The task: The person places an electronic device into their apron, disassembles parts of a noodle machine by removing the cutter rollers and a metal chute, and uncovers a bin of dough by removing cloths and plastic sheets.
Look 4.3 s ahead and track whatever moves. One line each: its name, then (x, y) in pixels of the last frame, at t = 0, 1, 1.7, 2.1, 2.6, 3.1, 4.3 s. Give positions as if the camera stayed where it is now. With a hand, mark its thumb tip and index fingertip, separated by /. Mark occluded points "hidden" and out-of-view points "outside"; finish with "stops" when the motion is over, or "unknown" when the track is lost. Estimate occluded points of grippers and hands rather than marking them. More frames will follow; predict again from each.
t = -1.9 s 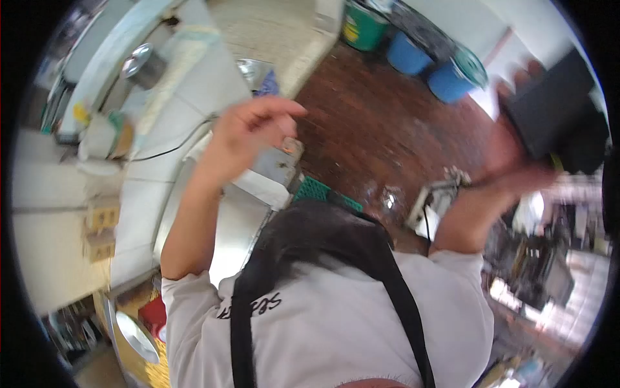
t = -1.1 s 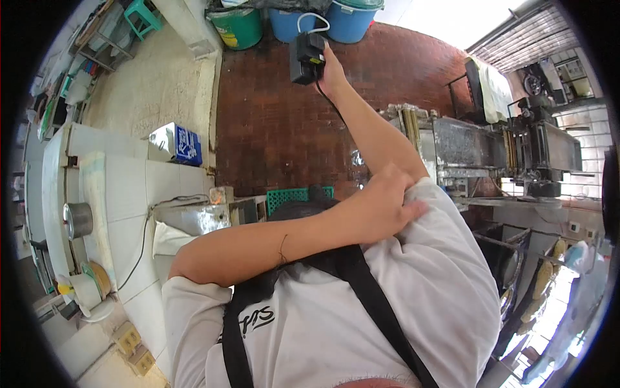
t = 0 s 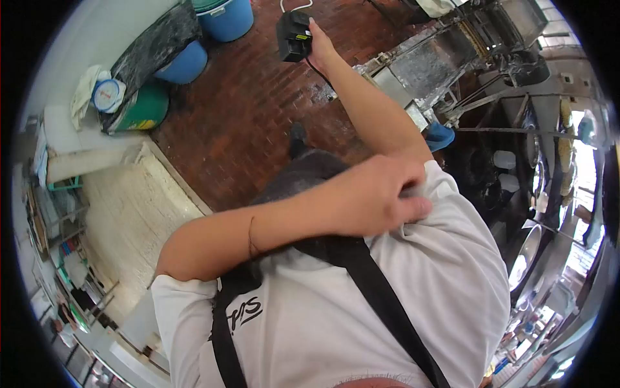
black electronic device with white cable: (294, 36) (362, 53) (330, 62) (312, 72) (310, 86) (315, 62) (317, 49)
left hand: (421, 197)/(410, 179) (272, 54)/(284, 55) (282, 57)/(294, 62) (268, 37)/(274, 48) (292, 41)/(291, 46) (281, 26)/(285, 31) (302, 51)/(318, 58)
right hand: (311, 20)/(294, 22) (391, 52)/(381, 46) (364, 69)/(353, 56) (339, 80)/(335, 68) (336, 89)/(327, 83) (341, 67)/(331, 61) (330, 53)/(338, 49)

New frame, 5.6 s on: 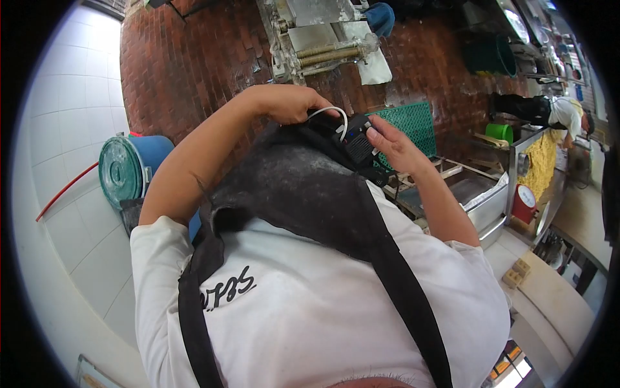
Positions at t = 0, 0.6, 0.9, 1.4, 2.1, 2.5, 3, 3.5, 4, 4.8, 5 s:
black electronic device with white cable: (349, 137) (328, 130) (328, 128) (326, 130) (325, 134) hidden hidden hidden hidden hidden hidden
left hand: (299, 118)/(335, 117) (302, 119)/(334, 112) (297, 116)/(331, 110) (295, 122)/(327, 115) (294, 127)/(326, 121) (281, 123)/(310, 104) (282, 120)/(308, 103) (282, 117)/(278, 115) (286, 115)/(282, 112) (289, 119)/(284, 117) (289, 120)/(285, 118)
right hand: (367, 129)/(363, 130) (343, 135)/(344, 120) (344, 135)/(343, 124) (337, 133)/(347, 126) (339, 146)/(342, 127) (340, 130)/(342, 118) (326, 143)/(317, 107) (320, 128)/(321, 118) (301, 124)/(306, 117) (309, 132)/(314, 126) (309, 131)/(313, 126)

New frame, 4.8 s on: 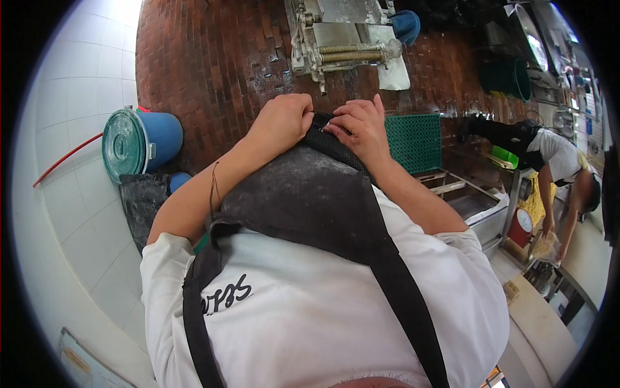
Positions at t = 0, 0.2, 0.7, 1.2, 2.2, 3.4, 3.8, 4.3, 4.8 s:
left hand: (311, 114)/(306, 111) (311, 115)/(307, 112) (317, 121)/(312, 116) (286, 130)/(290, 125) (312, 133)/(304, 129) (293, 130)/(283, 124) (289, 129)/(280, 123) (283, 135)/(278, 130) (369, 158)/(369, 153)
right hand: (329, 130)/(335, 125) (329, 129)/(333, 125) (323, 133)/(325, 125) (335, 111)/(320, 104) (407, 177)/(405, 179) (386, 168)/(385, 160) (399, 176)/(398, 175) (364, 103)/(356, 109) (389, 170)/(372, 165)

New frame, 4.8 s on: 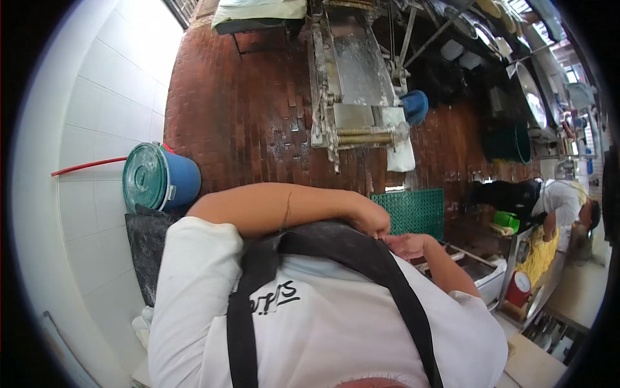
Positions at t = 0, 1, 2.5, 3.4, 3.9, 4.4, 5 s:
left hand: (370, 240)/(371, 235) outside (339, 9)/(348, 12) (344, 6)/(354, 10) (344, 9)/(353, 12) stops
right hand: (387, 248)/(374, 243) (315, 107)/(314, 104) (356, 29)/(361, 33) (348, 37)/(354, 42) (348, 37)/(354, 41) (343, 37)/(349, 41) (342, 34)/(348, 39)

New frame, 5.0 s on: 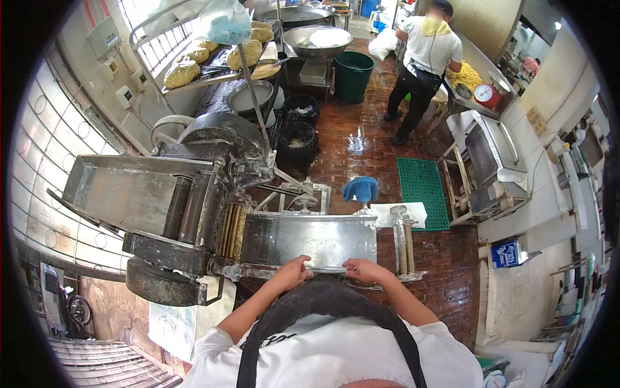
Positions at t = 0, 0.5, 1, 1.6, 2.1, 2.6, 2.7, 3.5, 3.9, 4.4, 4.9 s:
right hand: (347, 275)/(345, 266) (345, 275)/(343, 267) (345, 275)/(343, 266) (345, 275)/(342, 266) (345, 275)/(343, 267) (378, 287)/(374, 279) (386, 290)/(382, 282) (437, 325)/(435, 317) (490, 312)/(486, 305) (517, 261)/(512, 254) (527, 211)/(522, 205)

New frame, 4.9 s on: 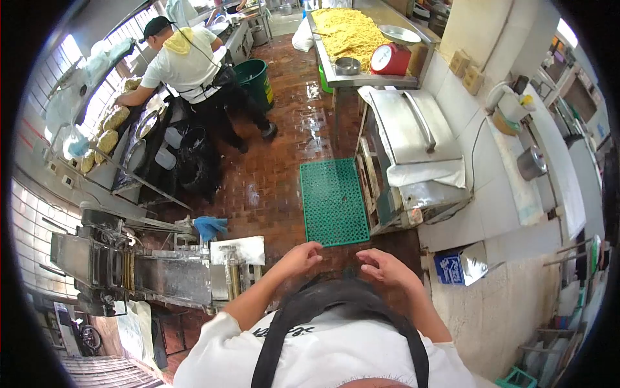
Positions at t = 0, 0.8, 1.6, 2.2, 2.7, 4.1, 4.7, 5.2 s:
left hand: (321, 259)/(319, 248) (293, 123)/(292, 120) (272, 63)/(273, 63) (248, 61)/(251, 60) (276, 53)/(279, 54) (251, 65)/(253, 65) (208, 90)/(212, 89) (205, 93)/(208, 92)
right hand: (363, 269)/(359, 256) (310, 114)/(306, 112) (289, 57)/(287, 58) (258, 63)/(258, 63) (286, 60)/(285, 60) (265, 67)/(262, 68) (218, 84)/(219, 85) (212, 88)/(214, 88)

